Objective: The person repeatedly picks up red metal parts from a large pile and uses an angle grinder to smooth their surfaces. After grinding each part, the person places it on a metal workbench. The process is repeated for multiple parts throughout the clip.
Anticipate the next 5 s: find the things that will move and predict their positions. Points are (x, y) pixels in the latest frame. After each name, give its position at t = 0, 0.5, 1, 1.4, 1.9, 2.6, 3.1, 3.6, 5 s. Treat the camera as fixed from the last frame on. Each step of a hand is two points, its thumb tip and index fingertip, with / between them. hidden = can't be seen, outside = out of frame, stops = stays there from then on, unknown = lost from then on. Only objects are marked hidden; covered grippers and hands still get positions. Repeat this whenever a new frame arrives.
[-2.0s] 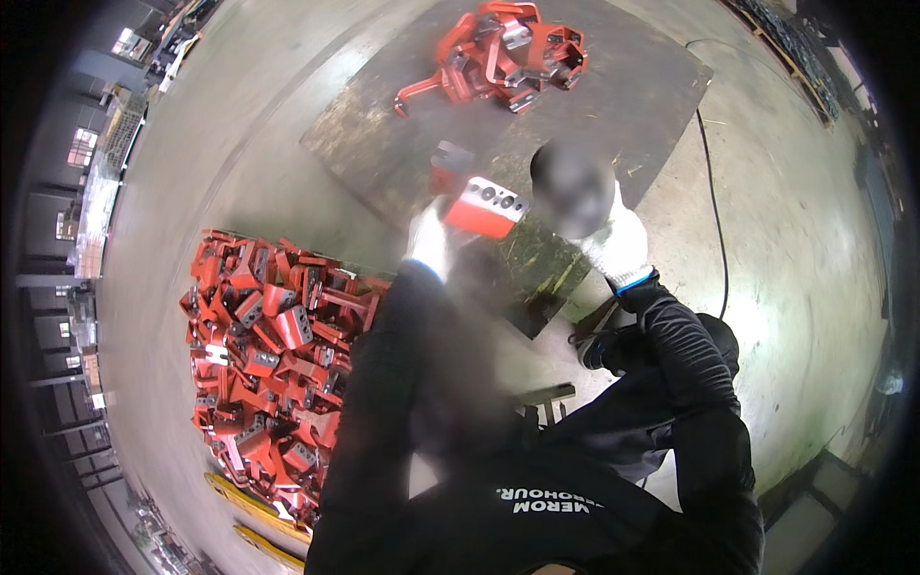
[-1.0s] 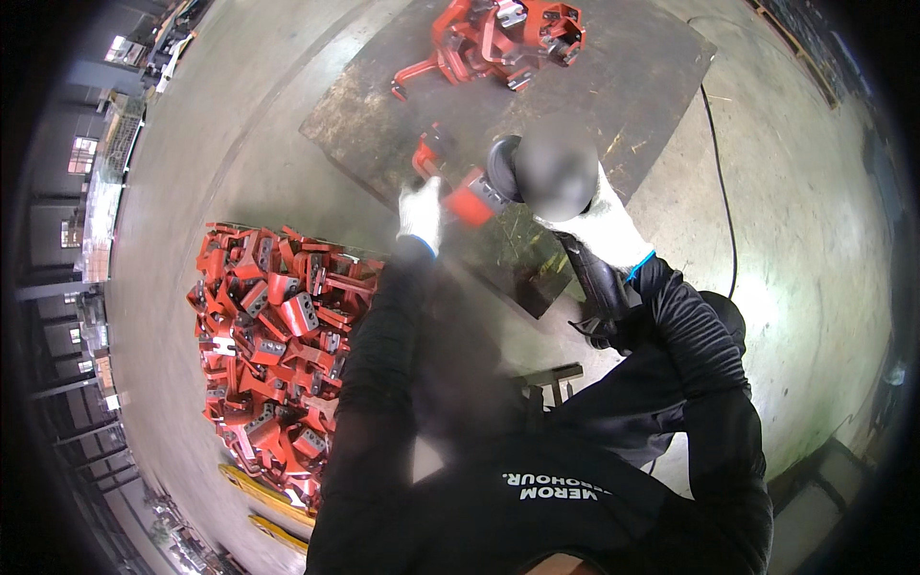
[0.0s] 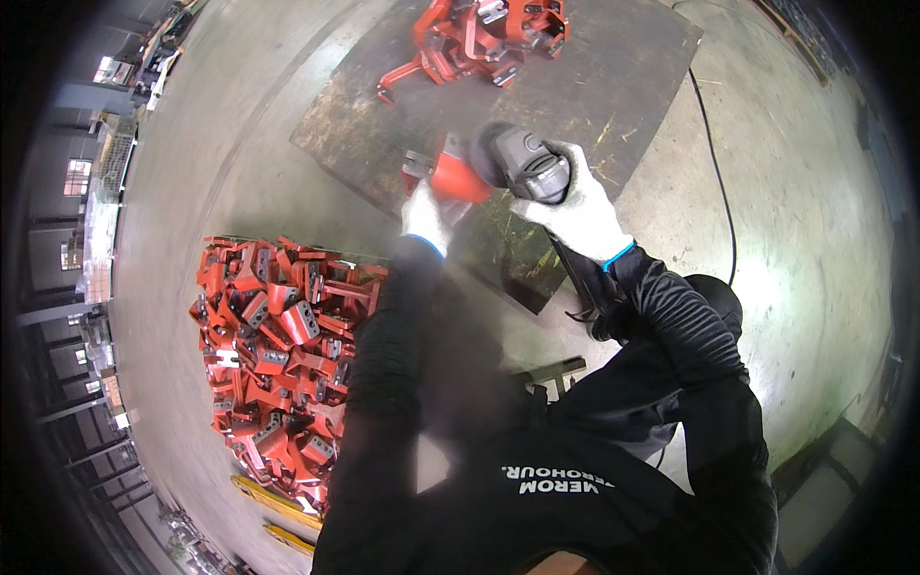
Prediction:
black angle grinder: (543, 187) (532, 184) (542, 198) (550, 194) (561, 179) (567, 199) (516, 198) (553, 225) (523, 212)
red metal bracket: (448, 172) (458, 176) (449, 169) (437, 167) (443, 180) (494, 206) (484, 209) stops
left hand: (426, 175)/(440, 170) (439, 168)/(457, 171) (421, 174)/(436, 171) (409, 172)/(427, 171) (420, 176)/(436, 176) (487, 221)/(466, 194) (470, 220)/(459, 196) (473, 220)/(462, 199) (480, 210)/(469, 188)
right hand: (517, 207)/(552, 151) (507, 213)/(536, 151) (523, 227)/(548, 169) (532, 224)/(557, 163) (538, 206)/(568, 144) (554, 222)/(581, 183) (504, 198)/(517, 166) (511, 202)/(540, 173) (511, 218)/(531, 184)

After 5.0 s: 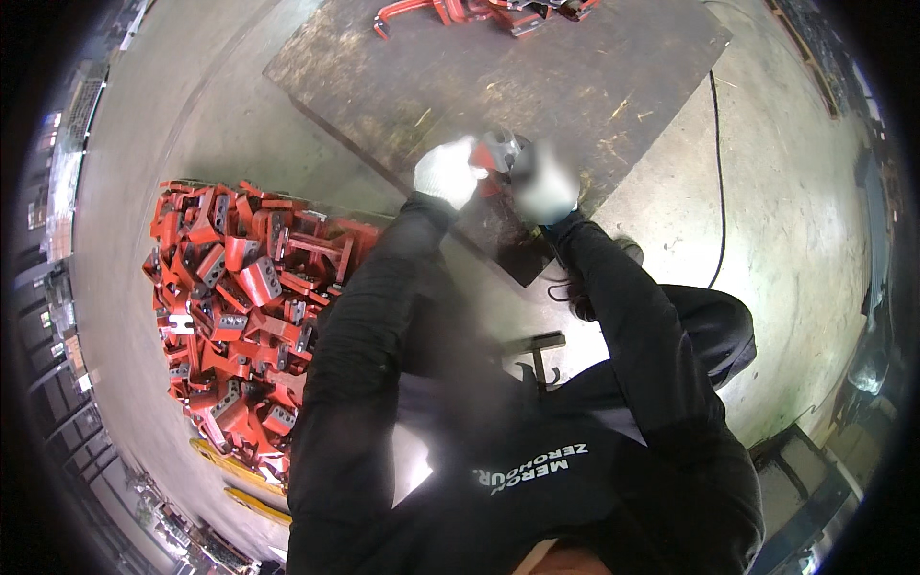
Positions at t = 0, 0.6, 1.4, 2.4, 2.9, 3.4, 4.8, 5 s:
black angle grinder: (526, 175) (526, 190) (529, 179) (519, 159) (529, 175) (560, 166) (680, 171) (666, 177)
left hand: (482, 167)/(472, 141) (486, 167)/(478, 141) (486, 168)/(474, 149) (483, 168)/(472, 143) (482, 170)/(470, 144) (481, 169)/(468, 143) (277, 298)/(269, 294) (267, 345)/(259, 333)
right hand: (513, 180)/(538, 146) (525, 206)/(536, 190) (523, 198)/(541, 156) (517, 162)/(526, 125) (530, 198)/(537, 151) (552, 190)/(575, 151) (694, 109)/(680, 111) (672, 111)/(661, 118)

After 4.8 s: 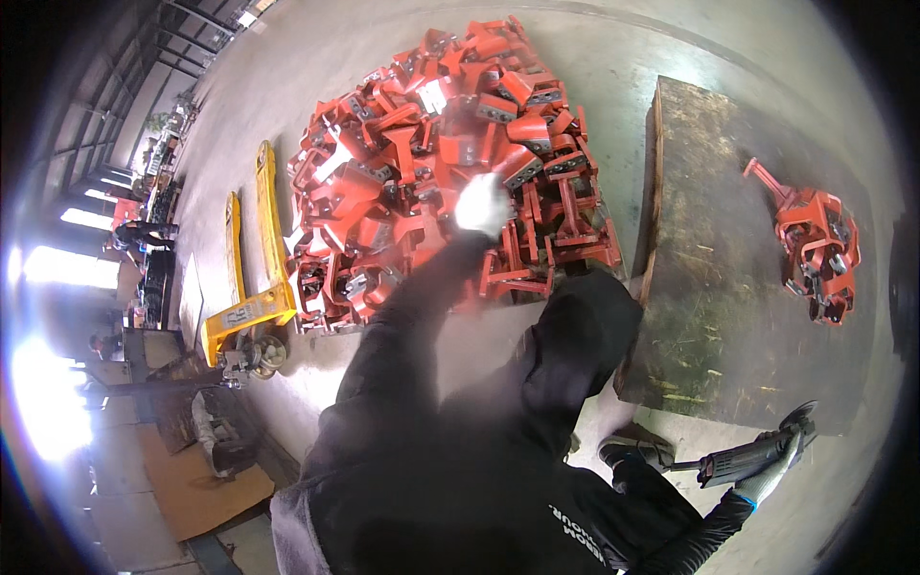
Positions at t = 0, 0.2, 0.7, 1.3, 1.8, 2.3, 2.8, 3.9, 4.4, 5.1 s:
black angle grinder: (753, 454) (745, 449) (731, 454) (739, 458) (731, 447) (725, 428) (715, 433) (715, 427) (713, 429) (708, 431)
red metal bracket: hidden hidden hidden hidden (398, 210) (571, 174) (721, 310) (726, 294) (725, 294) (725, 283)
left hand: (510, 192)/(507, 181) (443, 194)/(451, 181) (437, 180)/(439, 178) (408, 214)/(403, 209) (414, 225)/(404, 225) (553, 185)/(556, 154) (707, 316)/(714, 288) (716, 304)/(724, 273) (715, 303)/(728, 274) (712, 293)/(723, 266)
right hand: (797, 436)/(790, 429) (789, 424)/(779, 420) (775, 432)/(765, 429) (776, 426)/(769, 423) (774, 427)/(771, 420) (759, 402)/(766, 404) (756, 401)/(757, 397) (736, 395)/(753, 389) (729, 395)/(751, 389) (728, 399)/(747, 390)

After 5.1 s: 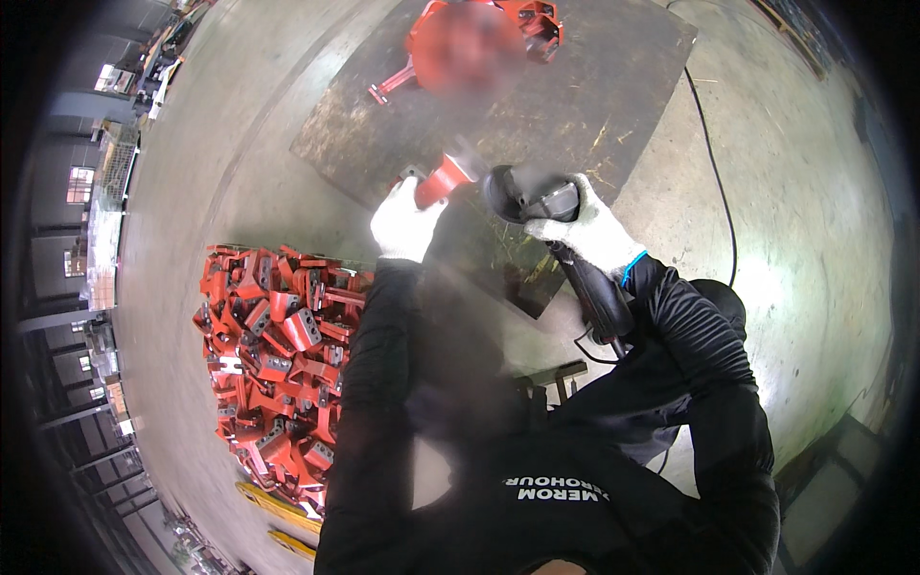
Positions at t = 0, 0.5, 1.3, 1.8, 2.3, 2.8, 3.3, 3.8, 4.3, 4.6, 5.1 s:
black angle grinder: (572, 252) (568, 237) (571, 240) (570, 245) (573, 258) (583, 254) (583, 241) (574, 220) (574, 217) (550, 177) (544, 179)
red metal bracket: (437, 183) (458, 195) (458, 198) (453, 195) (446, 192) (452, 187) (442, 201) (495, 223) (478, 195) (500, 191) (491, 196)
left hand: (442, 201)/(419, 181) (458, 210)/(437, 187) (458, 211)/(440, 191) (450, 206)/(434, 189) (443, 205)/(425, 185) (451, 203)/(430, 176) (440, 198)/(413, 191) (468, 222)/(477, 204) (448, 199)/(463, 189) (489, 218)/(493, 194) (468, 196)/(479, 182)
right hand: (532, 227)/(551, 185) (528, 210)/(554, 168) (530, 216)/(552, 175) (530, 225)/(548, 182) (531, 241)/(543, 191) (551, 213)/(561, 194) (551, 198)/(569, 174) (544, 178)/(568, 144) (541, 191)/(577, 151) (539, 202)/(560, 142) (538, 212)/(556, 155)

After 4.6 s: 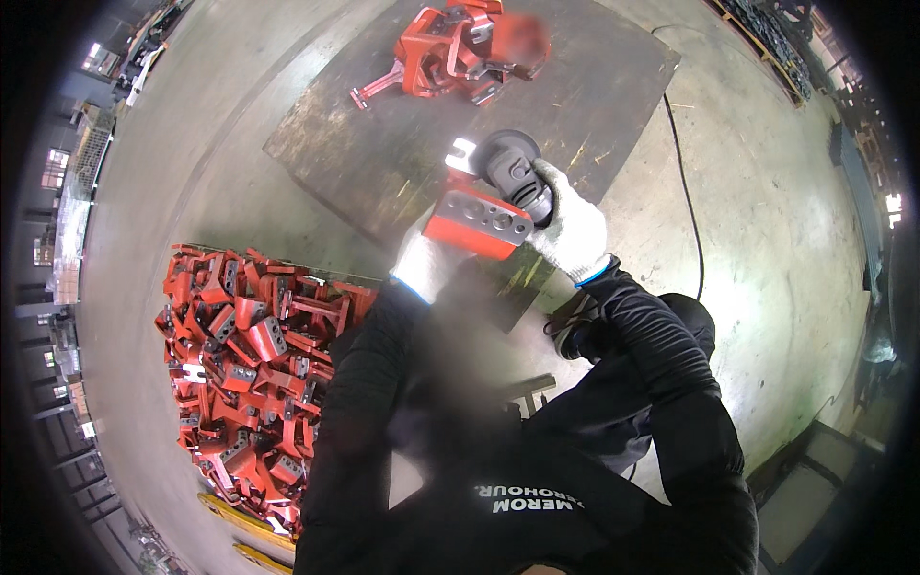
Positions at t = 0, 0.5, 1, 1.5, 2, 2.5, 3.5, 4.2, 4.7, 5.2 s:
black angle grinder: (529, 194) (523, 197) (525, 199) (515, 187) (528, 186) (560, 198) (535, 247) (546, 251) (513, 200) (516, 213)
red metal bracket: (474, 206) (466, 210) (456, 205) (488, 225) (484, 224) (427, 196) (418, 204) (416, 187) (438, 197) (428, 189)
left hand: (463, 233)/(467, 209) (443, 210)/(454, 196) (427, 211)/(446, 198) (448, 210)/(472, 204) (446, 215)/(468, 213) (404, 190)/(410, 192) (396, 195)/(405, 198) (379, 188)/(396, 183) (410, 194)/(422, 190) (403, 192)/(415, 188)
right hand: (517, 219)/(542, 160) (515, 229)/(536, 173) (522, 222)/(536, 168) (525, 224)/(529, 163) (513, 212)/(540, 160) (529, 214)/(567, 159) (506, 231)/(520, 184) (518, 237)/(535, 189) (484, 230)/(513, 169) unknown

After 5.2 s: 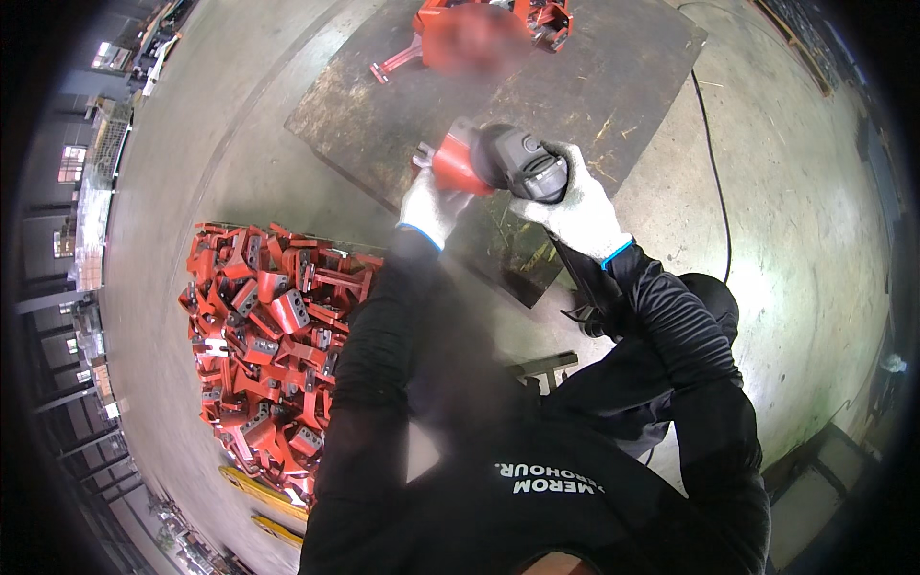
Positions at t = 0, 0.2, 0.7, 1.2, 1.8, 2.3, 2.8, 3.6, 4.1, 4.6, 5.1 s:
black angle grinder: (544, 183) (545, 188) (561, 188) (563, 177) (602, 193) (563, 206) (511, 183) (555, 278) (531, 233) (520, 201) (521, 220)
red metal bracket: (456, 160) (450, 158) (436, 150) (442, 158) (491, 180) (489, 200) (487, 200) (490, 198) (494, 189) stops
left hand: (430, 162)/(443, 158) (423, 164)/(437, 159) (404, 159)/(422, 153) (420, 160)/(430, 160) (491, 184)/(464, 166) (478, 214)/(462, 179) (474, 207)/(463, 184) (475, 205)/(462, 192) (483, 200)/(473, 179) stops

